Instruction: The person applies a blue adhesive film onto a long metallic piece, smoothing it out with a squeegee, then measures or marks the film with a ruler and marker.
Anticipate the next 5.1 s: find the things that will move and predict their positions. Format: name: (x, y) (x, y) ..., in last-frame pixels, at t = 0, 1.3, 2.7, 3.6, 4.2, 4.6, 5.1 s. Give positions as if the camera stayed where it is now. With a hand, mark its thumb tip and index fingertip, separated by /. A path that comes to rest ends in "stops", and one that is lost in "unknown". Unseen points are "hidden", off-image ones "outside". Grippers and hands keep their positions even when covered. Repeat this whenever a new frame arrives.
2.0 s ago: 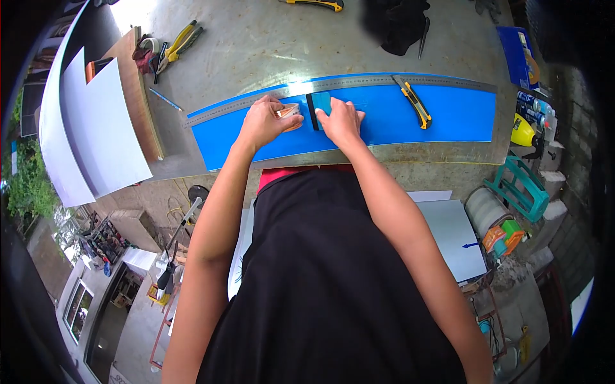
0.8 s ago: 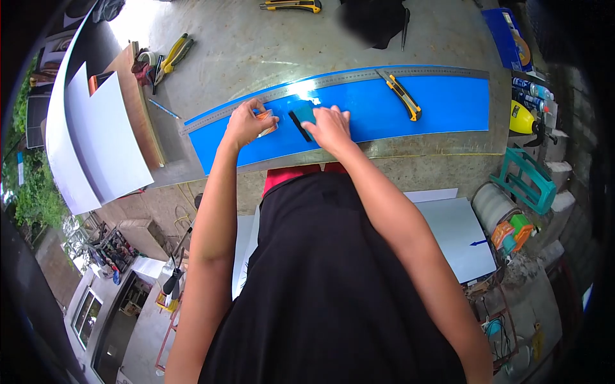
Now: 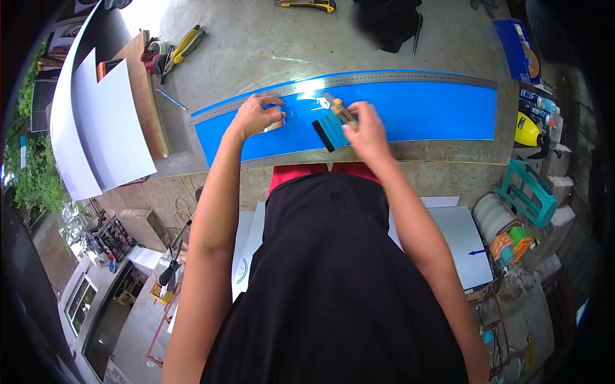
teal squeegee with black edge: (331, 132) (331, 132) (326, 128) (333, 63) (327, 40) stops
roll of clear tape: (273, 119) (273, 119) (258, 112) (207, 58) stops
yellow and black utility knife: (343, 113) (329, 160) (433, 22) stops
long glossy blue film sheet: (357, 96) (357, 96) (357, 96) (357, 96) (357, 96) (362, 120) (325, 157)
left hand: (283, 116)/(281, 104) (280, 115)/(280, 104) (262, 109)/(269, 103) (267, 151)/(260, 127) (273, 153)/(276, 153) (273, 144)/(280, 143) (267, 167)/(270, 160)
right hand: (346, 126)/(352, 109) (338, 166)/(334, 148) (327, 138)/(339, 126) (327, 64)/(344, 66) (445, 144)/(443, 145) (438, 138)/(432, 141) (468, 139)/(441, 127)

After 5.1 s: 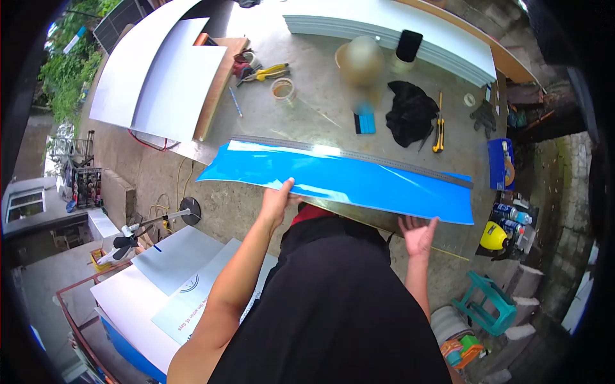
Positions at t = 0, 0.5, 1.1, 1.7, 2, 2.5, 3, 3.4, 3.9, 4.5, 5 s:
long glossy blue film sheet: (341, 180) (308, 172) (236, 160) (157, 334) outside outside outside outside stops
stack of blue film sheets: (130, 350) (130, 350) (130, 350) (130, 350) (130, 350) (130, 350) (130, 350) (130, 350) (130, 350) (130, 350) outside
left hand: (291, 179)/(293, 178) (250, 202)/(256, 194) (183, 258)/(179, 247) outside outside unknown
right hand: (438, 215)/(420, 210) (438, 210)/(436, 206) (315, 98)/(316, 75) (136, 234)/(133, 224) (120, 294)/(114, 285) outside outside outside outside outside (164, 355)/(163, 356)

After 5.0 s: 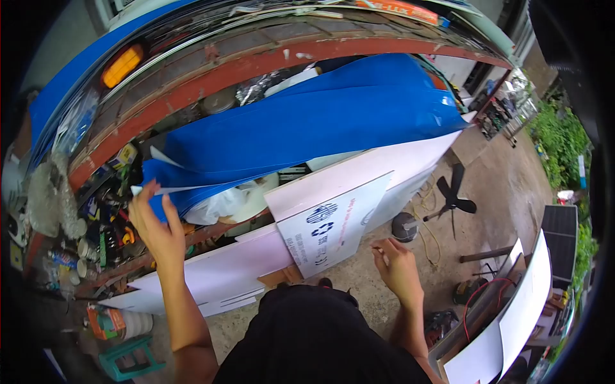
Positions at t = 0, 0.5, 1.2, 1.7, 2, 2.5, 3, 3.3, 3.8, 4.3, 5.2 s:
stack of blue film sheets: (307, 123) (294, 126) (266, 144) (246, 149) (249, 141) (284, 132) (301, 131) (304, 124) (298, 120) (255, 127) (217, 126)
left hand: (165, 196)/(154, 182) (163, 167)/(169, 148) (172, 236)/(158, 220) (165, 230)/(150, 222) (158, 219)/(141, 209) (146, 206)/(126, 199) (165, 204)/(140, 188) (165, 196)/(139, 178) (162, 205)/(152, 189) (164, 206)/(154, 177) (125, 171)/(121, 168)
right hand: (379, 252)/(378, 246) (371, 256)/(370, 250) (369, 210)/(369, 201) (361, 190)/(356, 183) (368, 195)/(365, 187) (385, 194)/(385, 186) (446, 117)/(444, 123) (437, 108)/(435, 110) (422, 95)/(428, 95) (378, 121)/(376, 109) (295, 128)/(292, 123)

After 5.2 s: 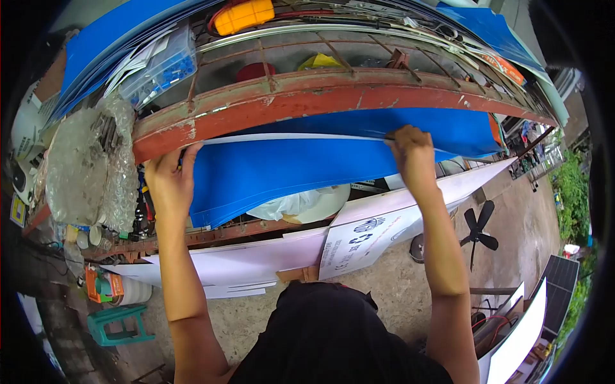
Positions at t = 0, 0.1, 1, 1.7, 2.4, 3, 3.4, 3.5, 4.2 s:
long glossy blue film sheet: (307, 163) (307, 163) (346, 226) (420, 302) (435, 380) outside outside outside outside
stack of blue film sheets: (332, 125) (334, 121) (484, 233) stops
left hand: (194, 145)/(189, 140) (188, 154)/(182, 149) (242, 304)/(242, 301) (288, 311)/(296, 314) (432, 322)/(431, 328) (427, 371)/(427, 375) outside outside outside
right hand: (391, 145)/(390, 141) (413, 135)/(413, 133) (476, 201)/(470, 206) (499, 312)/(503, 305) outside outside outside outside outside

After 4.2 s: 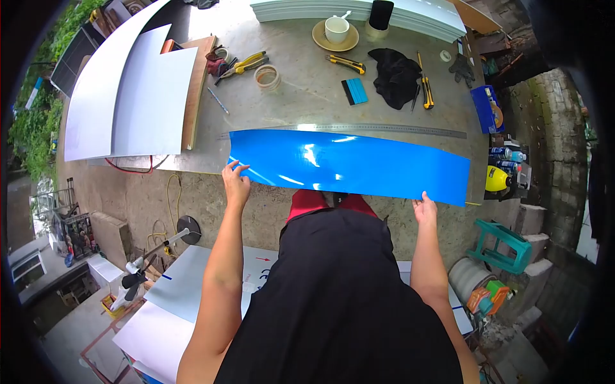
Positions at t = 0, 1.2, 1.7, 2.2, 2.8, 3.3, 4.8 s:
long glossy blue film sheet: (348, 163) (381, 151) (311, 382) stops
left hand: (242, 177)/(247, 166) (289, 183)/(268, 179) (307, 287)/(299, 288) outside outside outside outside
right hand: (424, 190)/(423, 189) (434, 173)/(435, 173) (379, 147)/(382, 146) (339, 227)/(339, 224) (323, 254)/(325, 249) (306, 254)/(307, 248) (316, 270)/(317, 263)

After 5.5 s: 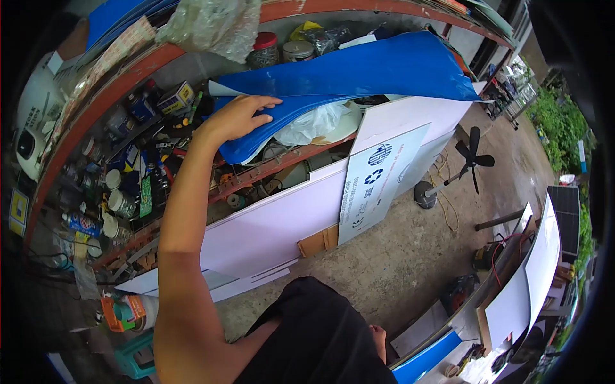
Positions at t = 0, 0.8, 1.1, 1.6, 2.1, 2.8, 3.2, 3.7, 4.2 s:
long glossy blue film sheet: (426, 357) (426, 357) (426, 357) (426, 357) (426, 357) (426, 357) (426, 357) outside outside
stack of blue film sheets: (341, 77) (350, 71) stops
left hand: (269, 119)/(279, 101) (266, 97)/(273, 92) (285, 127)/(293, 112) (325, 293)/(332, 287) (341, 265)/(342, 262) (389, 339)/(390, 336) (416, 349)/(418, 346) (417, 352)/(416, 351) (411, 349)/(414, 346)
right hand: (370, 325)/(369, 326) (365, 328)/(364, 329) (363, 330)/(361, 333) (358, 344)/(356, 344) (332, 369)/(331, 368) outside outside outside outside

